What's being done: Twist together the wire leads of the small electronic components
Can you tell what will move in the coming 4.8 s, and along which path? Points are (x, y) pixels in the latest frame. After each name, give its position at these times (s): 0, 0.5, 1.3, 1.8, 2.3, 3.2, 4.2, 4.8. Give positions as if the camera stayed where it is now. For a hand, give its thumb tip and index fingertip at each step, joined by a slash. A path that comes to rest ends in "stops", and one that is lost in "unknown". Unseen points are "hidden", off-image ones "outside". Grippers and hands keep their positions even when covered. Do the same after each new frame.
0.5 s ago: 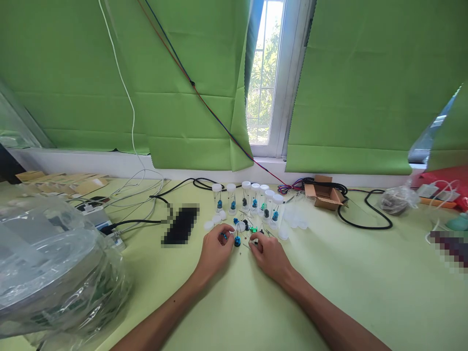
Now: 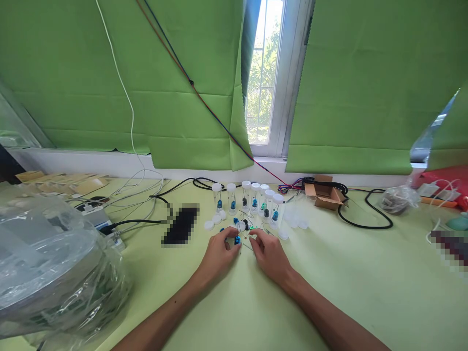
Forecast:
small blue component with wire lead: (238, 240) (238, 240) (244, 242) (244, 243) (242, 241) (245, 245) (266, 241) (262, 257)
left hand: (240, 243)/(241, 235) (241, 242)/(241, 238) (248, 244)/(249, 240) (248, 245)/(252, 242) (247, 243)/(249, 241) (249, 249)/(250, 246) (247, 243)/(249, 245) (275, 222)/(274, 219)
right hand: (252, 239)/(248, 237) (255, 234)/(250, 233) (253, 233)/(250, 229) (251, 235)/(249, 230) (251, 233)/(248, 229) (251, 235)/(249, 243) (268, 225)/(269, 234) (265, 234)/(268, 249)

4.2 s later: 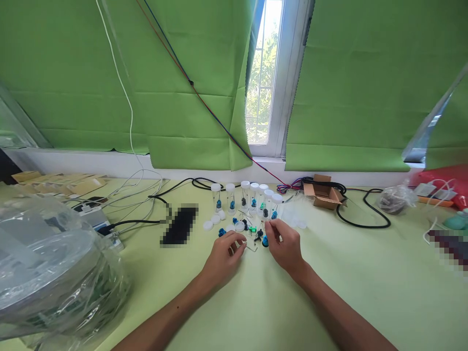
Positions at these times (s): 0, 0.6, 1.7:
small blue component with wire lead: (265, 241) (262, 257) (259, 258)
left hand: (246, 243)/(249, 245) (274, 222)/(273, 219) (278, 218)/(272, 214)
right hand: (267, 225)/(268, 234) (264, 234)/(267, 249) (262, 237)/(263, 251)

